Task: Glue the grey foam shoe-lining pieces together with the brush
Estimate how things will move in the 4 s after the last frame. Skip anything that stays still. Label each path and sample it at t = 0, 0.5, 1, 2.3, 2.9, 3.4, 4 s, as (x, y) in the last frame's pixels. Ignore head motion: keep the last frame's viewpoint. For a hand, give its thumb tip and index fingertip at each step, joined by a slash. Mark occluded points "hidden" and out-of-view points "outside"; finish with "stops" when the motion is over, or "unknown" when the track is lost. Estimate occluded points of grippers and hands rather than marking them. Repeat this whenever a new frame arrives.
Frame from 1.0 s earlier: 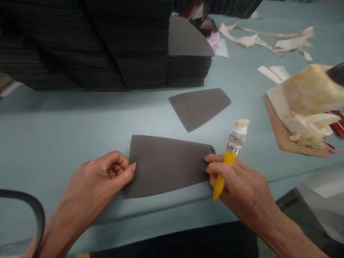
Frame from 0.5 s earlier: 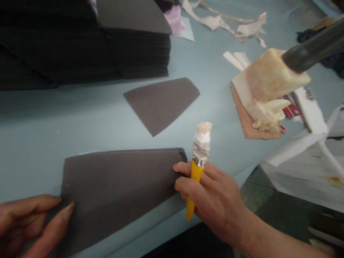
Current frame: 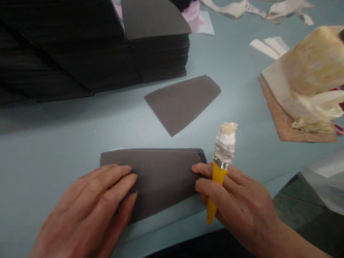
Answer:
yellow-handled glue brush: (220, 170) (240, 172) (187, 173) (193, 170) (197, 173) (154, 169) (181, 163)
left hand: (128, 200)/(142, 176) (136, 200)/(145, 182) (135, 198)/(145, 178) (163, 187)/(152, 150) (147, 175)/(137, 145) (138, 174)/(133, 145) (138, 174)/(132, 144)
right hand: (208, 181)/(198, 188) (213, 183)/(208, 198) (174, 181)/(170, 189) (181, 180)/(175, 181) (183, 183)/(178, 184) (146, 184)/(136, 180) (168, 175)/(161, 170)

